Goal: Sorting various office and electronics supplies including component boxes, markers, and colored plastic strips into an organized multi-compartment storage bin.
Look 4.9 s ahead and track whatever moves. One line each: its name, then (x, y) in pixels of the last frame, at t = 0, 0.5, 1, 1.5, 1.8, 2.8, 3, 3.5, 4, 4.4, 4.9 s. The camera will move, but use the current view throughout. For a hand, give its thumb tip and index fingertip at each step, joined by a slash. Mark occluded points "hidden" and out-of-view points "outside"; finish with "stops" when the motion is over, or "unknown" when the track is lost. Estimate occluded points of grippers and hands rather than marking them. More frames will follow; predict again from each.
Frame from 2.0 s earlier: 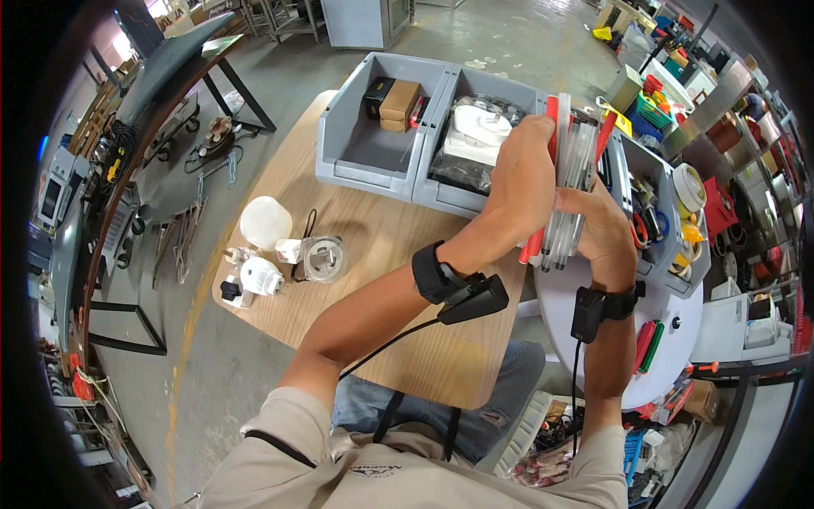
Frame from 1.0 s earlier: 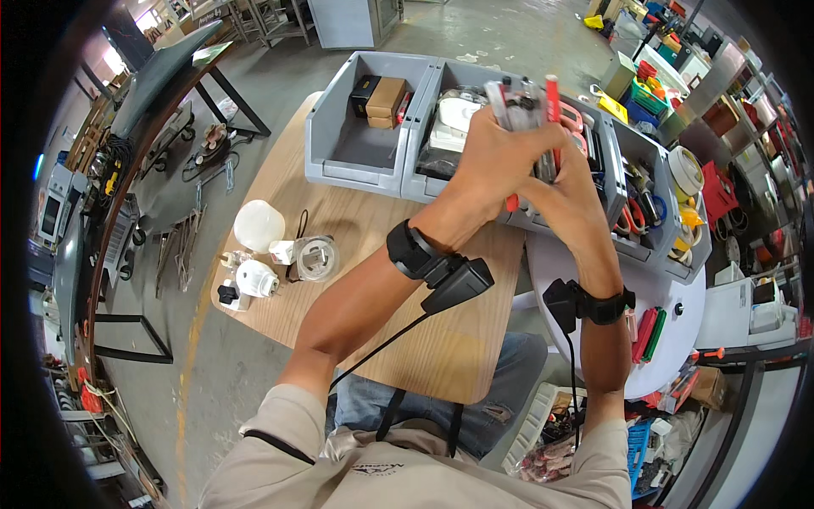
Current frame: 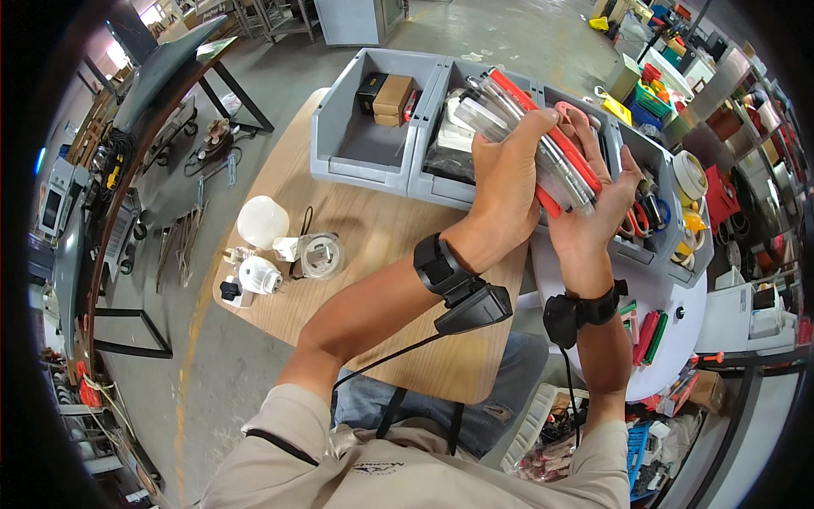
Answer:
bundle of red and clear pens: (530, 140) (535, 139) (432, 74) (387, 89) (405, 109) (404, 127) (410, 130) (402, 120) (406, 112) (402, 122) (405, 119)
left hand: (547, 111)/(544, 109) (572, 134)/(559, 120) (445, 44)/(441, 46) (409, 91)/(402, 90) (429, 114)/(412, 117) (412, 118)/(415, 126) (423, 123)/(426, 131) (415, 122)/(412, 132) (395, 89)/(384, 109) (411, 134)/(410, 137) (403, 111)/(399, 114)
right hand: (631, 150)/(573, 110) (631, 158)/(579, 109) (674, 156)/(634, 105) (686, 146)/(649, 103) (671, 142)/(638, 110) (638, 130)/(601, 102) (644, 133)/(607, 110) (652, 133)/(612, 107) (649, 132)/(609, 109) (649, 133)/(605, 115) (618, 126)/(576, 113)

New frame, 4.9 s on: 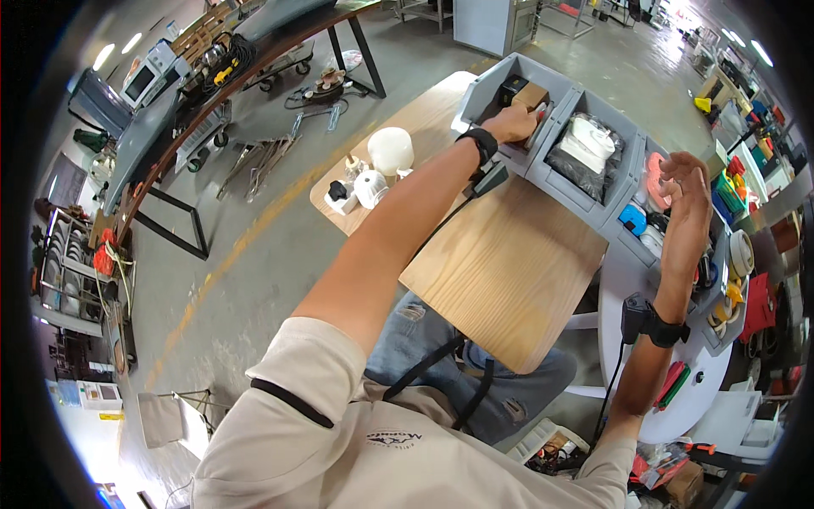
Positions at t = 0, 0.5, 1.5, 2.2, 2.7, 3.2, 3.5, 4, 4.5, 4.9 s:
left hand: (537, 117)/(530, 120) (552, 134)/(541, 118) (538, 101)/(542, 110) (410, 115)/(433, 121) (347, 189)/(359, 192) (344, 177)/(349, 172) (376, 181)/(377, 160) (376, 187)/(375, 169) (383, 160)/(387, 149) (511, 139)/(520, 134)
right hand: (698, 170)/(673, 156) (704, 179)/(682, 162) (719, 259)/(696, 240) (643, 366)/(628, 354) (541, 322)/(526, 319) (603, 408)/(595, 394) (628, 446)/(626, 434) (651, 413)/(663, 412) (649, 393)/(676, 384) (645, 397)/(670, 401)

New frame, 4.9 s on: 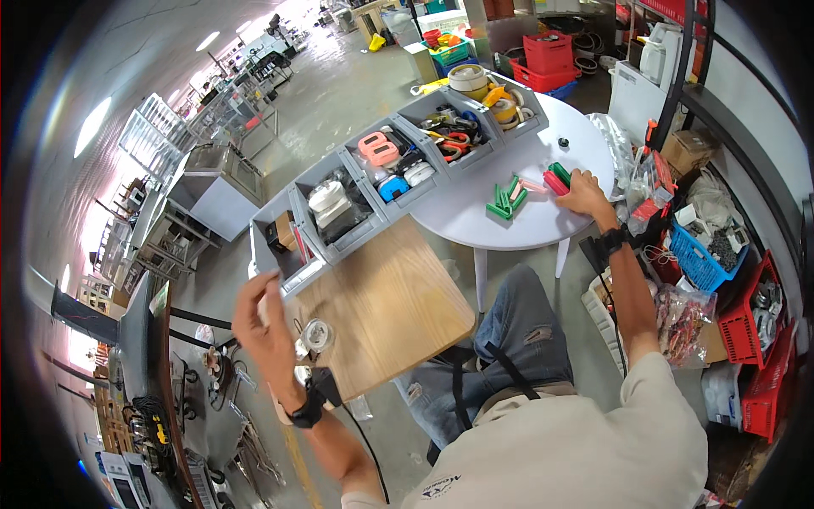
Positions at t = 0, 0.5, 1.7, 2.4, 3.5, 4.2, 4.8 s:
bunch of long red and green clips: (558, 179) (569, 186) (435, 226) (307, 194) (316, 198) (293, 203) (295, 204)
left hand: (272, 287)/(273, 279) (296, 187)/(306, 178) (302, 207)/(299, 190) (280, 199)/(263, 184) (316, 185)/(330, 178) (288, 182)/(292, 177) (286, 188)/(293, 180)
right hand: (560, 204)/(575, 174) (572, 207)/(590, 188) (451, 245)/(439, 207) (323, 215)/(314, 189) (317, 213)/(312, 203) (324, 197)/(324, 192) (333, 158)/(322, 162)

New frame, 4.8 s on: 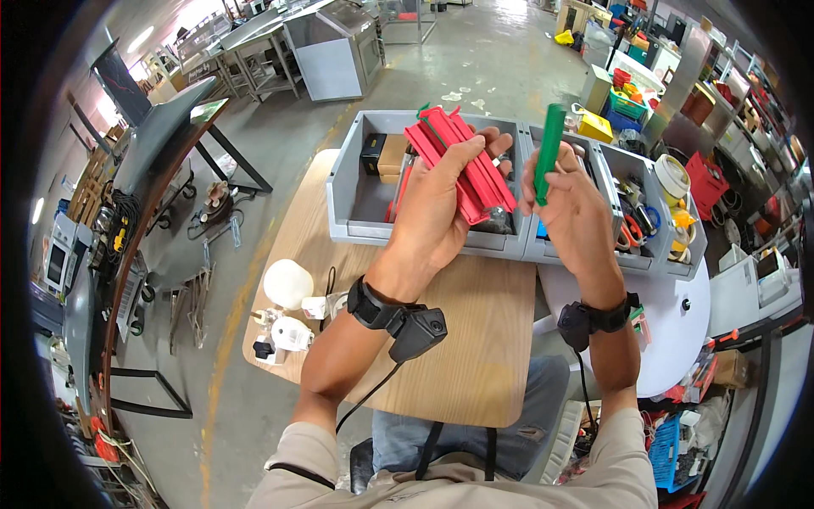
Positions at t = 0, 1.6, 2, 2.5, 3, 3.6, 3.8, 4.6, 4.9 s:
bunch of long red and green clips: (462, 165) (474, 179) (485, 180) (517, 184) (516, 189) (571, 163) (555, 170) (550, 164) (571, 164)
left hand: (474, 140)/(483, 133) (478, 141)/(511, 151) (484, 138)/(513, 149) (517, 157)/(540, 172) (516, 158)/(542, 177) (474, 122)/(504, 131) (476, 122)/(510, 131) (510, 139)/(532, 159) (505, 143)/(502, 137)
right hand: (556, 162)/(537, 149) (529, 183)/(525, 187) (524, 169)/(511, 179) (517, 193)/(516, 189) (511, 204)/(509, 198) (546, 175)/(534, 148) (538, 171)/(528, 154) (515, 204)/(518, 180) (539, 188)/(532, 177)

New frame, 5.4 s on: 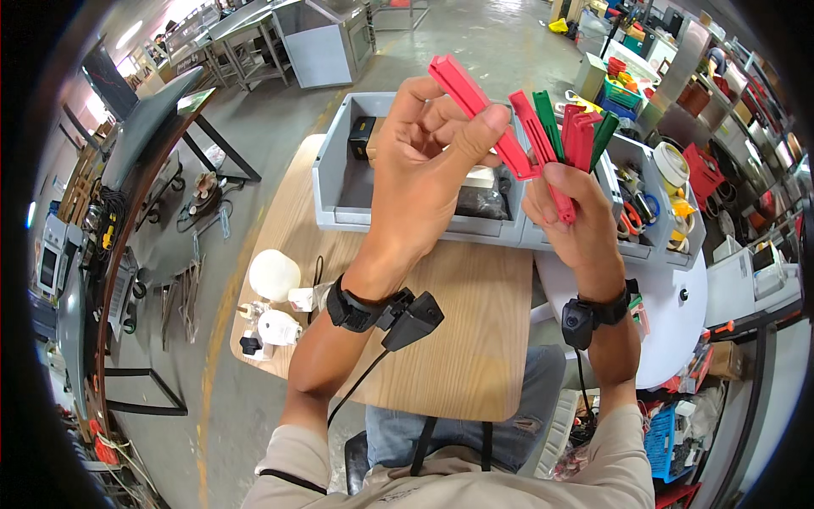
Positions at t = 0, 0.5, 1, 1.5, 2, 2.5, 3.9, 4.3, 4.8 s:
bunch of long red and green clips: (563, 143) (568, 146) (565, 149) (580, 143) (571, 141) (594, 132) (587, 135) (563, 138) (551, 144)
left hand: (497, 110)/(472, 88) (483, 111)/(479, 87) (452, 108)/(464, 96) (472, 132)/(437, 110) (387, 78)/(440, 109) (480, 109)/(475, 94) (472, 121)/(447, 105) (519, 164)/(515, 119) (517, 177)/(516, 165)
right hand: (555, 161)/(532, 170) (552, 162)/(545, 183) (551, 169)/(546, 185) (554, 174)/(546, 180) (555, 162)/(551, 184) (575, 139)/(560, 152) (553, 152)/(537, 144) (537, 165)/(532, 153) (526, 162)/(526, 156)

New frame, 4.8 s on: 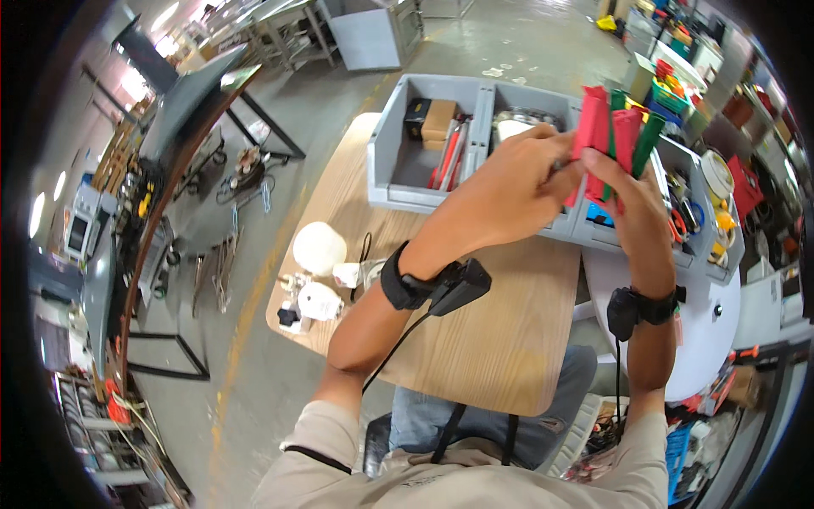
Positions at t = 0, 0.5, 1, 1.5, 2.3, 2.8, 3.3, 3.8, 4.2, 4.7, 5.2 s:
bunch of long red and green clips: (610, 143) (621, 150) (462, 152) (466, 172) hidden hidden (414, 168) (414, 168) (414, 168) (414, 168) hidden
bunch of short green and pink clips: (666, 322) (666, 322) (666, 322) (666, 322) (666, 322) (666, 322) (666, 322) (666, 322) (666, 322) (656, 304) (662, 304)
left hand: (578, 172)/(576, 160) (550, 212)/(549, 171) (309, 53)/(297, 33) (249, 62)/(259, 32) (311, 42)/(324, 12) (305, 41)/(318, 14) (317, 41)/(335, 20) (429, 46)/(443, 21) (501, 98)/(504, 69) (500, 105)/(507, 76) (551, 136)/(560, 108)
right hand: (587, 158)/(585, 152) (597, 189)/(597, 159) (450, 167)/(453, 164) (416, 147)/(430, 151) (416, 177)/(413, 159) (412, 169)/(408, 149) (492, 191)/(480, 183) (690, 342)/(696, 331) (636, 331)/(675, 309) (643, 309)/(659, 297) (656, 312)/(669, 303)

